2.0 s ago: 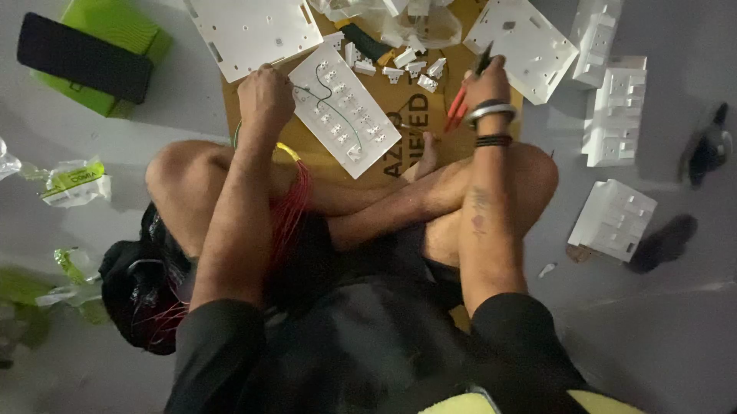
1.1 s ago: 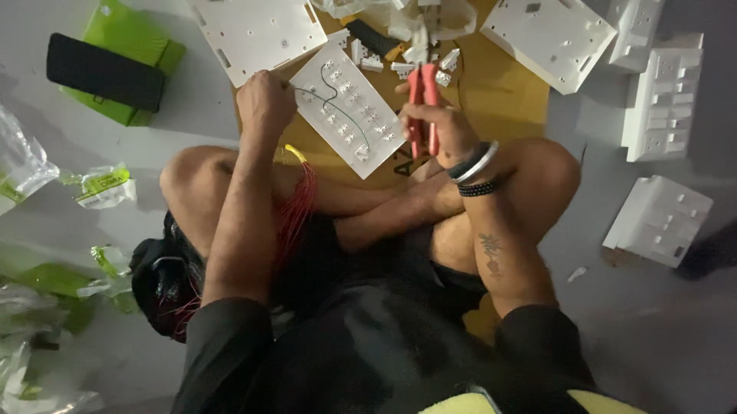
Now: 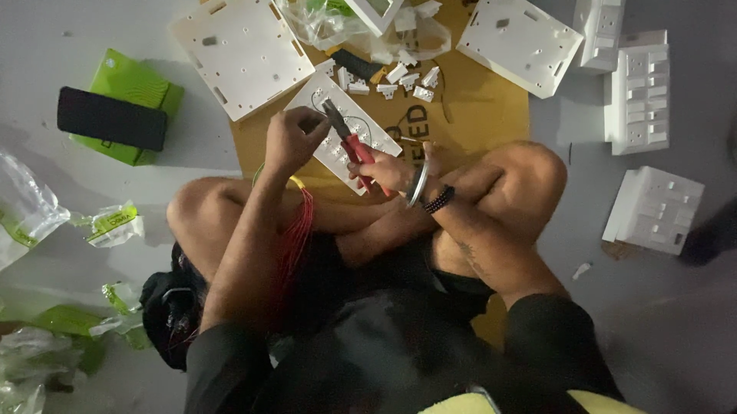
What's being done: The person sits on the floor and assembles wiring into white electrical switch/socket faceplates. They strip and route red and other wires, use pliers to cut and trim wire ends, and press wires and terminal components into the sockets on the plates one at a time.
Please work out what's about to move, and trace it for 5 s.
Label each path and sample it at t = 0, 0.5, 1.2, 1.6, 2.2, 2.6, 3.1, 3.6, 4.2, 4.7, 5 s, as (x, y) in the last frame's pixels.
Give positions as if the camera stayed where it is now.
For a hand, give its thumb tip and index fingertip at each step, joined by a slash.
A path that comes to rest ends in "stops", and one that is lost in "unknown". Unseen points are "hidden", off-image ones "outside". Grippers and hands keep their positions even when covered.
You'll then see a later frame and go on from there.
red-handled pliers: (351, 140) (353, 138) (347, 134) (320, 172) (349, 169) (450, 118) (403, 121) (371, 136) (370, 148) (366, 149) (373, 151)
short green wire: (359, 121) (360, 120) (360, 115) (364, 138) (368, 167) (371, 183) (372, 179) (356, 184) (349, 183) (347, 188) (352, 189)
long green wire: (257, 175) (257, 174) hidden hidden hidden (208, 261) stops
left hand: (327, 122)/(322, 122) (329, 121)/(323, 121) (323, 117)/(322, 116) (282, 153)/(276, 146) (273, 127)/(275, 131) (373, 153)/(365, 143) (361, 140)/(369, 147) (344, 144)/(354, 142) (343, 144)/(348, 145) (340, 143)/(344, 149) (363, 151)/(339, 159)
right hand: (350, 167)/(345, 148) (346, 167)/(350, 139) (343, 162)/(347, 141) (523, 185)/(527, 164) (355, 201)/(339, 180) (431, 129)/(431, 124) (390, 148)/(387, 138) (377, 171)/(377, 160) (380, 172)/(378, 149) (375, 165)/(382, 148) (377, 170)/(379, 160)

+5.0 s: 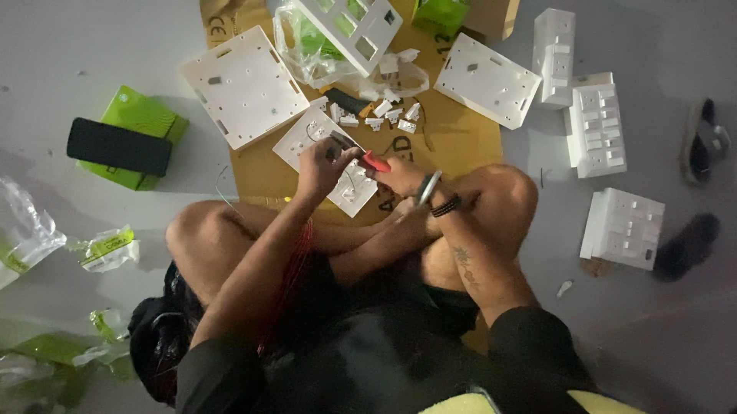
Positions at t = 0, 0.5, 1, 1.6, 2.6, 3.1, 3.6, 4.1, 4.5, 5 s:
red-handled pliers: (366, 156) (381, 136) (451, 131) (435, 135) (415, 140) (389, 146) (364, 183) (376, 182) (380, 172) (401, 147)
bundle of red wires: (297, 255) (297, 255) (297, 255) (296, 270) (265, 232) stops
long black wire: hidden hidden hidden hidden (174, 225) (180, 222) (283, 235) (313, 200) (335, 176) (358, 149)
short green wire: (349, 178) (353, 174) (371, 135) stops
left hand: (357, 151)/(336, 161) (353, 148)/(328, 163) (313, 149)/(299, 135) (327, 295)/(313, 287) (200, 301)/(193, 291) (148, 291)/(183, 249) (231, 222)/(231, 207) (245, 230)/(189, 223) (353, 198)/(337, 174) (349, 157)/(353, 153)
right hand: (371, 172)/(372, 165) (375, 157)/(367, 160) (442, 124)/(431, 129) (442, 120)/(429, 121) (407, 134)/(398, 136) (371, 179)/(369, 172) (351, 223)/(345, 221) (359, 194)/(358, 193) (359, 200)/(355, 202) (392, 164)/(393, 171)

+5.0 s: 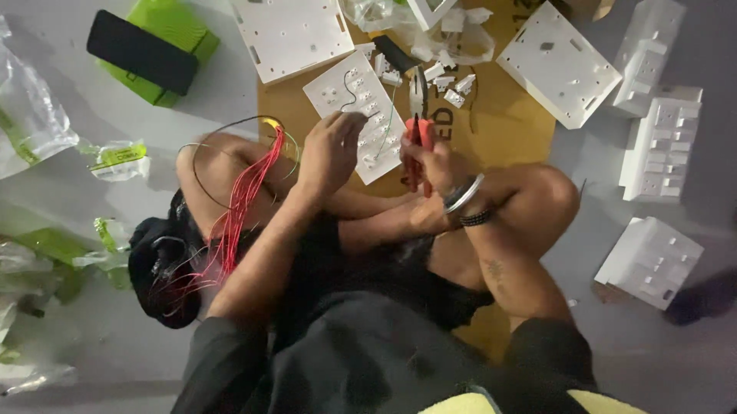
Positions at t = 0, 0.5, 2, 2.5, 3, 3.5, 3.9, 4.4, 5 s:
red-handled pliers: (419, 124) (396, 129) (378, 142) (372, 141) (485, 98) (490, 110) (495, 119) (500, 130) (500, 130)
small yellow screwdriver: (428, 141) (428, 141) hidden hidden hidden hidden hidden (425, 118) (410, 137)
long black wire: (371, 116) (373, 122) hidden hidden (351, 177) (369, 168) (361, 173) (367, 181) (368, 187)
left hand: (357, 124)/(363, 120) (363, 132)/(365, 125) (361, 116)/(344, 133) (354, 105)/(341, 134) (342, 114)/(348, 133) (376, 134)/(382, 129) (369, 125)/(377, 122) (381, 146)/(388, 137) (385, 142)/(383, 142)
right hand: (404, 141)/(403, 148) (386, 153)/(382, 135) (369, 164)/(368, 152) (352, 156)/(350, 144) (473, 114)/(490, 118) (494, 125)/(509, 102) (453, 133)/(456, 118) (405, 124)/(407, 120) (387, 140)/(405, 144)

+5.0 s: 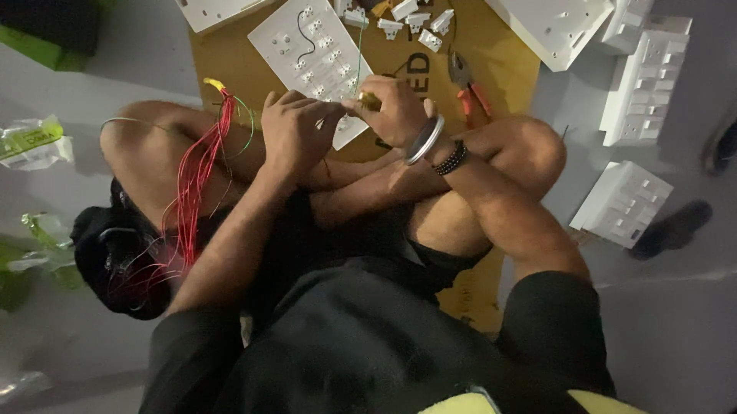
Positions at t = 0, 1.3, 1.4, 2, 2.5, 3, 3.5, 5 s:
small yellow screwdriver: (368, 100) (388, 74) (385, 80) (383, 80) (359, 80) (337, 94) (345, 96) hidden
white switch faceplate with terminals: (317, 63) (317, 63) (317, 63) (330, 54) (334, 47) stops
long black wire: (326, 164) (320, 151) (320, 152) (322, 139) (313, 162) (317, 162) (315, 161) (317, 170)
left hand: (341, 111)/(339, 111) (307, 110)/(298, 106) (308, 108)/(297, 104) (302, 80)/(298, 80) (317, 95)/(308, 85) (326, 102)/(322, 97) (325, 103)/(321, 99) (325, 110)/(324, 101)
right hand: (343, 106)/(364, 109) (376, 77)/(386, 68) (379, 86)/(387, 78) (377, 84)/(381, 63) (349, 77)/(361, 56) (337, 101)/(338, 87) (333, 99)/(340, 84) (320, 108)/(307, 92)

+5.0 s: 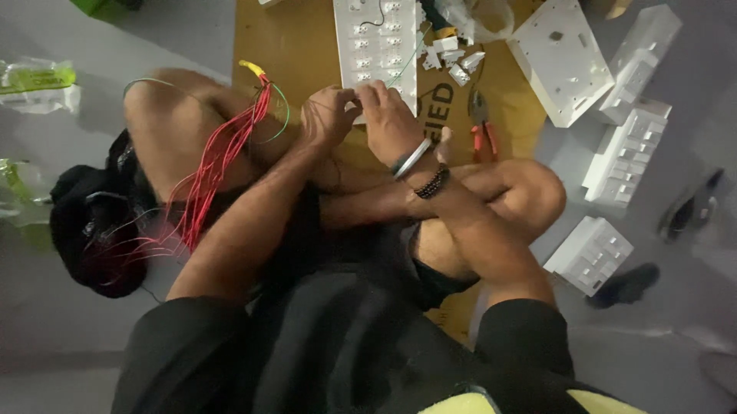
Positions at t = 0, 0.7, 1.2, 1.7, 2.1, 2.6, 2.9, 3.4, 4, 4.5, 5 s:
small yellow screwdriver: hidden hidden (364, 92) (371, 87) (362, 90) (362, 90) (364, 90) (363, 91) (363, 90) (364, 92) (373, 80)
left hand: (357, 108)/(358, 98) (348, 101)/(343, 86) (337, 94)/(335, 96) (331, 104)/(336, 99) (331, 103)/(333, 99) (333, 97)/(336, 94) (332, 102)/(333, 98) (335, 99)/(336, 98) (336, 100)/(341, 96) (333, 102)/(344, 95) (341, 97)/(347, 89)
right hand: (366, 106)/(359, 87) (360, 100)/(369, 93) (364, 94)/(369, 90) (361, 94)/(367, 82) (354, 93)/(360, 84) (362, 100)/(357, 84) (357, 97)/(362, 83) (364, 96)/(361, 82) (366, 95)/(359, 82) (371, 97)/(360, 83) (365, 83)/(364, 71)

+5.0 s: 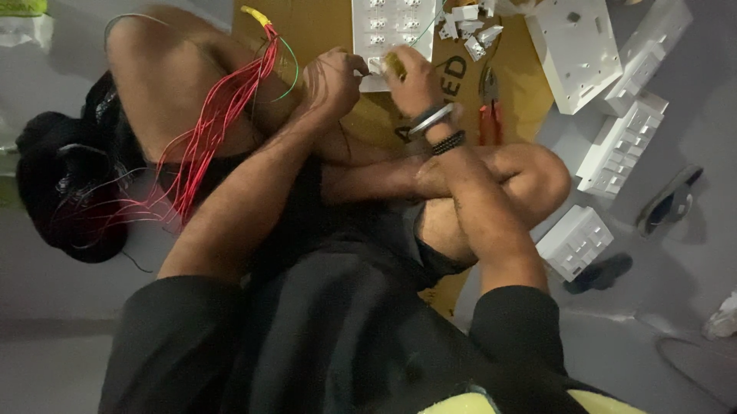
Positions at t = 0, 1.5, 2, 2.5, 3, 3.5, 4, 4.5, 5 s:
small yellow screwdriver: (394, 63) (393, 72) (389, 74) (386, 77) hidden hidden hidden hidden hidden
left hand: (357, 77)/(364, 69) (359, 80)/(365, 70) (361, 77)/(367, 69) (356, 79)/(366, 71) (358, 74)/(365, 67) (372, 77)/(365, 71) stops
right hand: (385, 65)/(386, 52) (383, 72)/(391, 63) (381, 72)/(390, 62) (375, 71)/(382, 51) (379, 74)/(378, 45) (384, 83)/(376, 62) (380, 79)/(383, 56) (385, 92)/(381, 57) (388, 89)/(378, 60)

